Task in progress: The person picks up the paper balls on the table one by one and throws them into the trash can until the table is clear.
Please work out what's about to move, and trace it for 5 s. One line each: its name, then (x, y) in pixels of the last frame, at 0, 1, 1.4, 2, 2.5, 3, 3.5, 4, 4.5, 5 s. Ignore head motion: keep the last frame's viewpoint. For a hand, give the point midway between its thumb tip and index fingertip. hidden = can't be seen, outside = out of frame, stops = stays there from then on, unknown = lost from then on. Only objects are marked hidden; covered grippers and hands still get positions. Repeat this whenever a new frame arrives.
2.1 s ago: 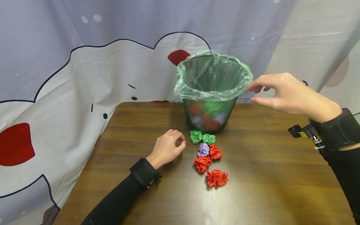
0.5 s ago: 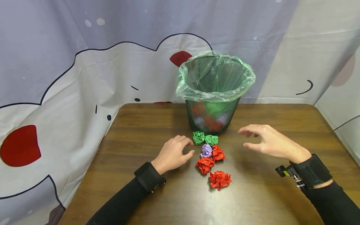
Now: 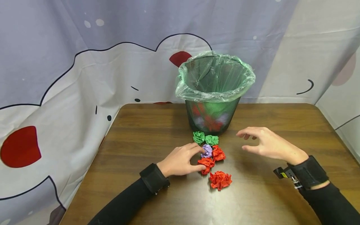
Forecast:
red crumpled paper ball: (206, 165) (207, 165) (202, 160) (200, 144) (206, 143) (171, 190) (171, 190) (171, 190) (169, 190) (176, 177)
left hand: (203, 159) (204, 163) (201, 157) (198, 143) (194, 123) (196, 142) (186, 166) (184, 182) (176, 187) (177, 180)
right hand: (236, 142) (237, 144) (237, 145) (237, 146) (237, 146) stops

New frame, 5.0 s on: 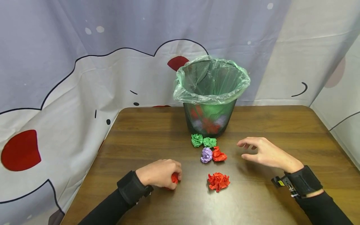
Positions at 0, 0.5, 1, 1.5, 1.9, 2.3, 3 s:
red crumpled paper ball: (174, 178) (179, 158) (182, 131) (186, 104) (189, 82) (194, 63) hidden
left hand: (175, 181) (183, 160) (187, 132) (191, 104) (193, 80) (197, 62) (205, 56)

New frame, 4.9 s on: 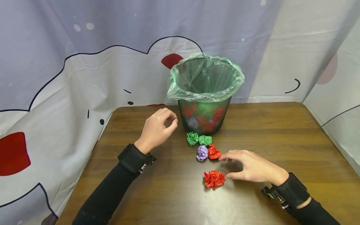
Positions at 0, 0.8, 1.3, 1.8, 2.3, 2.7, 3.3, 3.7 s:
red crumpled paper ball: (214, 179) (215, 182) (215, 181) (220, 165) (234, 131) (241, 103) (235, 67) (232, 55)
left hand: (174, 120) (175, 130) (176, 133) (177, 134) (178, 135) (179, 137) (179, 143) (180, 145)
right hand: (220, 167) (206, 182) (208, 182) (211, 166) (222, 133) (228, 105) (224, 73) (221, 62)

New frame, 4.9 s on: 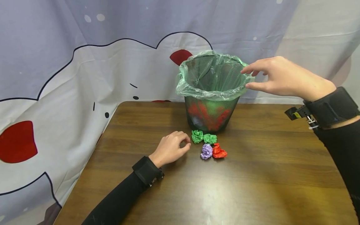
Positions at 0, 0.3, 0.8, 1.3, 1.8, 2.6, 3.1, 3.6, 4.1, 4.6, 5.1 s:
purple crumpled paper ball: (206, 151) (206, 151) (206, 151) (206, 151) (206, 151) (208, 152) (205, 155) (203, 146) (203, 129) (201, 99) (202, 67)
left hand: (187, 143) (188, 143) (191, 143) (192, 143) (196, 142) (208, 152) (205, 152) (203, 145) (203, 127) (200, 98) (200, 66)
right hand: (241, 81) (245, 91) (243, 108) (238, 125) (235, 136) (235, 141) (236, 142) (236, 143) (235, 144) stops

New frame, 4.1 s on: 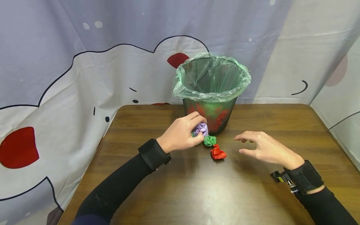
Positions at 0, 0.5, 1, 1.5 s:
purple crumpled paper ball: (201, 130) (197, 101) (197, 70) (198, 58)
left hand: (201, 128) (196, 99) (195, 69) (198, 57)

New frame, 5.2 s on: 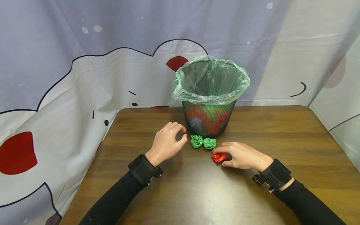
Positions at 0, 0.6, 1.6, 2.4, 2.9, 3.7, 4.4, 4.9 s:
red crumpled paper ball: (219, 157) (225, 158) (236, 127) (246, 84) (243, 65) hidden hidden hidden
left hand: (183, 134) (183, 136) (187, 139) (190, 142) (190, 144) (189, 145) (189, 143) (190, 141)
right hand: (215, 158) (222, 158) (232, 131) (243, 88) (240, 70) (231, 72) (246, 93) (240, 113)

